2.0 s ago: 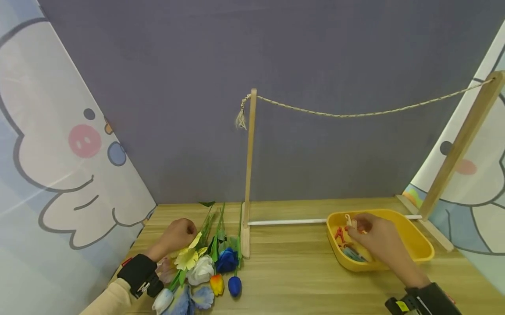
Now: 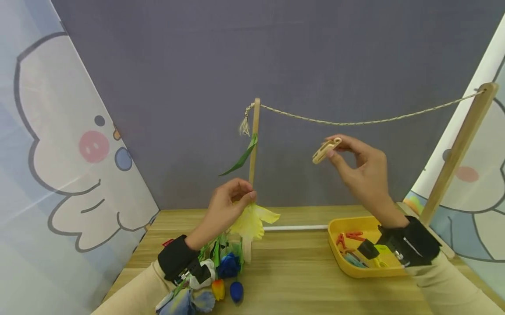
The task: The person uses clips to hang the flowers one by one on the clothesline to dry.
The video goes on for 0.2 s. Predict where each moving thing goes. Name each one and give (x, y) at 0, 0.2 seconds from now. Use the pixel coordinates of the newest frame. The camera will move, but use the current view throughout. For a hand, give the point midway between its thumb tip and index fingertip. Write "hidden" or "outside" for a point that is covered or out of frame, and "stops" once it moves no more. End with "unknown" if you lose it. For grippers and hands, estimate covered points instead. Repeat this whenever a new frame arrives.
yellow iris flower: (253, 213) (262, 207)
large beige clothespin: (326, 151) (319, 133)
left hand: (254, 198) (264, 191)
right hand: (331, 147) (323, 127)

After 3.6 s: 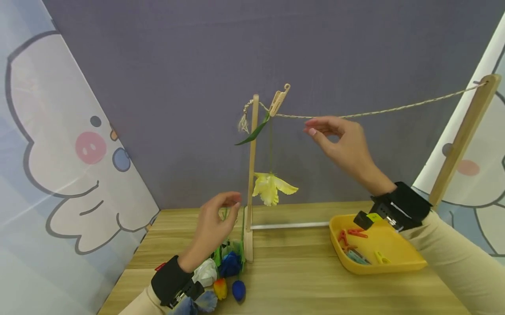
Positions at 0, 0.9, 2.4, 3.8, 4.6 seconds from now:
white tulip: hidden (188, 271) (190, 265) (191, 259) (203, 247)
blue clothespin: (355, 256) (355, 256) (349, 250) (348, 232) (335, 199)
left hand: (239, 203) (204, 237) (194, 260) (197, 249) (209, 237)
right hand: (311, 127) (340, 204) (354, 258) (346, 239) (338, 203)

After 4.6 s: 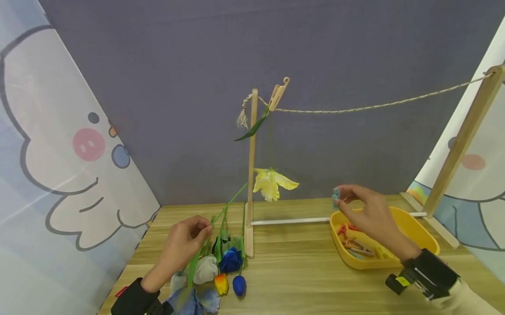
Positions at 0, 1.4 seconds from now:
white tulip: (202, 245) (271, 190)
blue clothespin: (336, 197) (310, 114)
left hand: (209, 234) (274, 188)
right hand: (339, 200) (315, 100)

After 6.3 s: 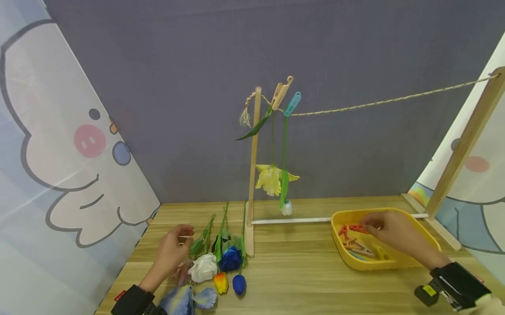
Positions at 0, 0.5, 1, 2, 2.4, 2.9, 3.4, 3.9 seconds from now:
left hand: (187, 239) (189, 250) (190, 252) (192, 245) (190, 248) (189, 247) (190, 244) (194, 244)
right hand: (366, 233) (362, 247) (357, 253) (353, 247) (353, 248) (354, 244) (348, 244) (342, 239)

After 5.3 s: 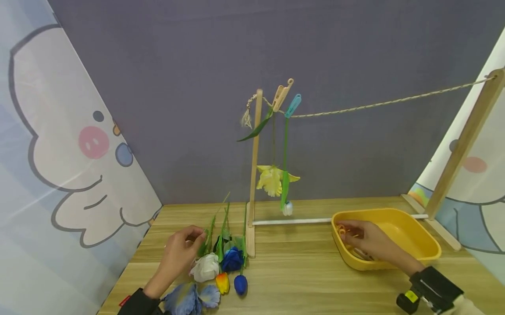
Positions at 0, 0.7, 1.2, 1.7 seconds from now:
pink iris flower: (197, 249) (207, 244) (236, 236) (277, 226)
orange clothespin: (343, 232) (345, 219) (344, 192) (335, 161)
left hand: (202, 240) (213, 228) (235, 221) (274, 214)
right hand: (342, 234) (345, 219) (347, 193) (341, 158)

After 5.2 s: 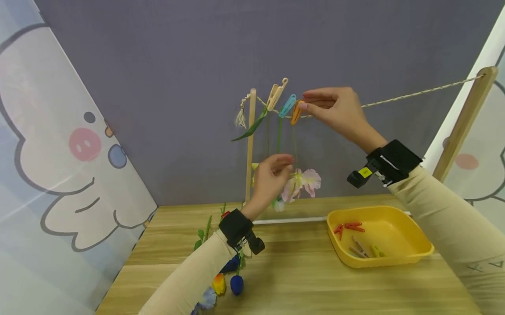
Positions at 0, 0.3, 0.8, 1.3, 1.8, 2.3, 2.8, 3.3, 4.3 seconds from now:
white rose: (204, 238) (204, 238) (204, 238) (204, 238) (199, 264) (190, 255) (191, 251) (197, 250) (225, 242)
red clothespin: (355, 227) (355, 227) (355, 227) (355, 227) (355, 227) (358, 226) (360, 228) (363, 227) (356, 201)
left hand: (293, 164) (262, 177) (215, 210) (199, 235) (197, 249) (195, 229) (194, 222) (198, 220) (229, 213)
right hand: (305, 98) (327, 112) (338, 166) (347, 202) (355, 222) (361, 233) (364, 236) (365, 232) (362, 206)

